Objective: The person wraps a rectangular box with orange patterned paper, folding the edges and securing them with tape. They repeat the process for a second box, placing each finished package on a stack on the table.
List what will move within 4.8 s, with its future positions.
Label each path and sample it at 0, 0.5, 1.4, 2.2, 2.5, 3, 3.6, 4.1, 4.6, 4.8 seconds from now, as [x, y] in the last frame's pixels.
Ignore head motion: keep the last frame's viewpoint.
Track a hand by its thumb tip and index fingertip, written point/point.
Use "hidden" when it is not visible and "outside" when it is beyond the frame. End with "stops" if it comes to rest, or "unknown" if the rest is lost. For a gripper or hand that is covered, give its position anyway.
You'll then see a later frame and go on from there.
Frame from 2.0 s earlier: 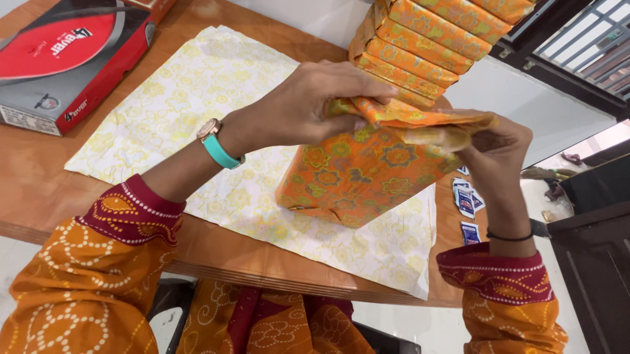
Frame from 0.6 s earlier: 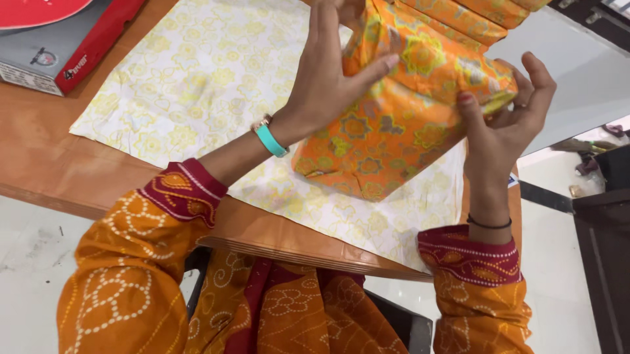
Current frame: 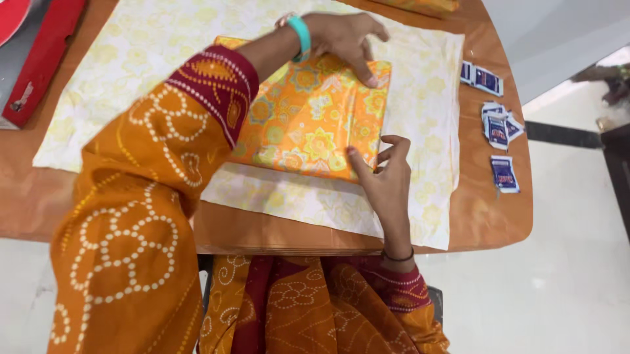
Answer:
box wrapped in orange floral paper: [307, 113] [285, 120] [262, 113] [293, 114] stops
left hand: [370, 87]/[382, 37] [369, 104]/[394, 70] [467, 183]/[490, 183] [334, 114]/[359, 113] [326, 121]/[350, 124] [337, 126]/[346, 125] [339, 105]/[351, 95] [346, 122]/[359, 123] [333, 132]/[358, 143] [329, 106]/[354, 99]
right hand: [347, 150]/[382, 138] [335, 156]/[357, 123] [314, 175]/[327, 146] [374, 136]/[374, 112] [373, 136]/[375, 112] [375, 135]/[375, 113] [374, 136]/[376, 113] [369, 140]/[376, 112] [372, 137]/[376, 111] [365, 139]/[376, 114]

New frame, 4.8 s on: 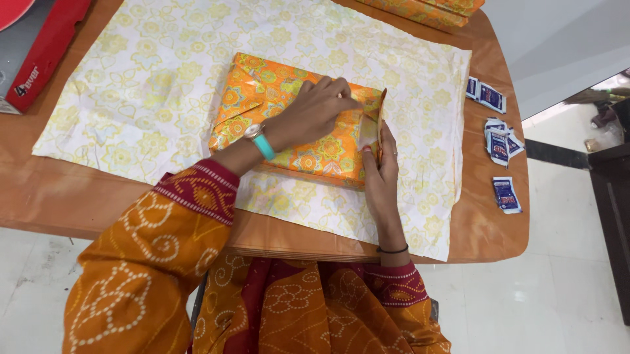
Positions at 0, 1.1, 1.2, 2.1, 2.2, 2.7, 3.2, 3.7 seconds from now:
left hand: [335, 114]/[361, 109] [354, 118]/[350, 113] [357, 116]/[353, 113] [343, 98]/[359, 90] [339, 107]/[359, 101] [350, 116]/[347, 114] [345, 142]/[348, 128] [203, 121]/[220, 90]
right hand: [369, 151]/[382, 126] [352, 148]/[359, 124] [352, 148]/[357, 123] [359, 148]/[369, 127] [358, 149]/[380, 121] [350, 155]/[360, 126] [351, 185]/[373, 128] [376, 176]/[363, 140]

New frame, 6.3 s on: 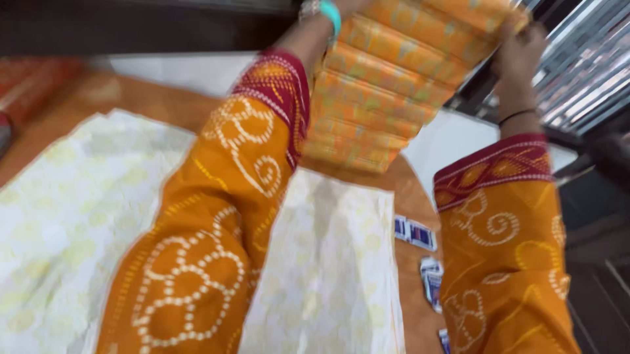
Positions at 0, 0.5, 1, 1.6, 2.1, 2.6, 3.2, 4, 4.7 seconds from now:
box wrapped in orange floral paper: [443, 15] [459, 30] hidden hidden hidden hidden hidden hidden hidden
cream and orange sweets box: hidden hidden hidden hidden hidden hidden outside outside [233, 248]
floral wrapping paper sheet, orange with white back: [197, 265] [197, 265] [197, 265] [228, 291] [207, 323] [222, 282] stops
right hand: [501, 24]/[503, 28] [507, 29]/[514, 28] [457, 91]/[481, 71] [396, 300]/[422, 270] [381, 323]/[403, 288] outside/[333, 324] outside/[315, 331] outside/[310, 331] outside/[316, 327]

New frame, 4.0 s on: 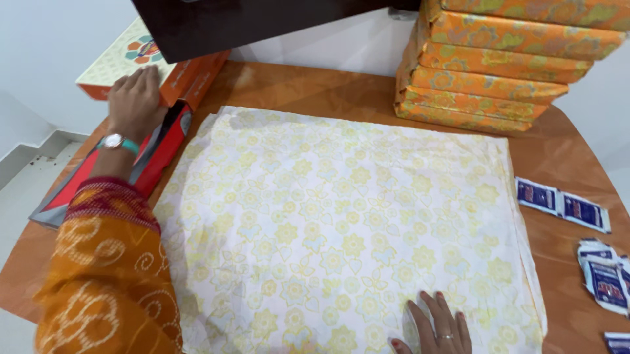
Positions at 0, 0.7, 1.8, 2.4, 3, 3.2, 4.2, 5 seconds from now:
cream and orange sweets box: [143, 54] [331, 214] [356, 230] [353, 223] stops
small blue and white sachet: [618, 343] [618, 343] [618, 343] [618, 343] [618, 343] [618, 343] outside [626, 315]
left hand: [165, 99]/[156, 68] [359, 295]/[370, 264] [338, 310]/[325, 255] [338, 302]/[332, 258] [330, 287]/[341, 264] [330, 286]/[339, 262] [327, 291]/[328, 266] [329, 295]/[333, 262]
right hand: [395, 338]/[415, 302] [410, 336]/[422, 300] [422, 340]/[429, 302] [425, 347]/[431, 306] [427, 350]/[427, 325] [441, 345]/[441, 341] outside outside

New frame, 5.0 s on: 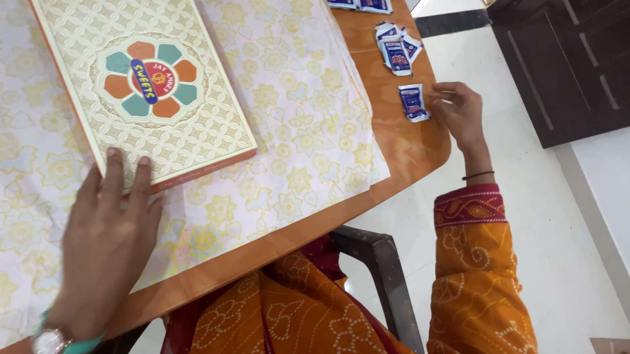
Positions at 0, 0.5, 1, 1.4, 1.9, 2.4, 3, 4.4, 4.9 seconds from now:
small blue and white sachet: [414, 102] [421, 97] [427, 99] [432, 95] [431, 94] [432, 93] [433, 102] [424, 99] [421, 102]
left hand: [166, 195]/[149, 154] [426, 100]/[425, 83] [446, 80]/[431, 88] [452, 81]/[438, 82] [448, 92]/[436, 85] [433, 95]/[426, 85] [431, 100]/[423, 95] [426, 89]/[414, 87] [420, 83]/[420, 86]
right hand: [428, 102]/[428, 89] [426, 94]/[429, 91] [441, 88]/[436, 91] [436, 99]/[432, 93] [441, 102]/[438, 96] [438, 102]/[439, 93] [430, 106]/[432, 102] [434, 102]/[436, 98] [438, 102]/[434, 92]

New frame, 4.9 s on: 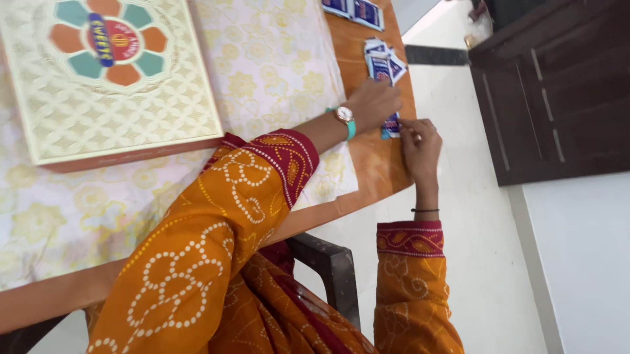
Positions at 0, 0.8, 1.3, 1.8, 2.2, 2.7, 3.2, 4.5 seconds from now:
cream and orange sweets box: [108, 41] [155, 41] [160, 43] [160, 43] [160, 43] [160, 43] [160, 43] hidden
floral wrapping paper sheet, orange with white back: [261, 69] [261, 69] [261, 69] [80, 70] [3, 82] [15, 94] outside [17, 105]
left hand: [392, 108]/[391, 110] [128, 163]/[94, 101] [111, 146]/[109, 108] [103, 150]/[99, 108] [78, 159]/[90, 114] [83, 163]/[88, 124] [98, 159]/[89, 121] [89, 162]/[78, 147]
right hand: [406, 127]/[403, 118] [231, 147]/[227, 105] [330, 145]/[350, 124] [369, 128]/[376, 122] [392, 151]/[369, 118] [347, 148]/[340, 121] [202, 150]/[215, 69] [206, 120]/[196, 75]

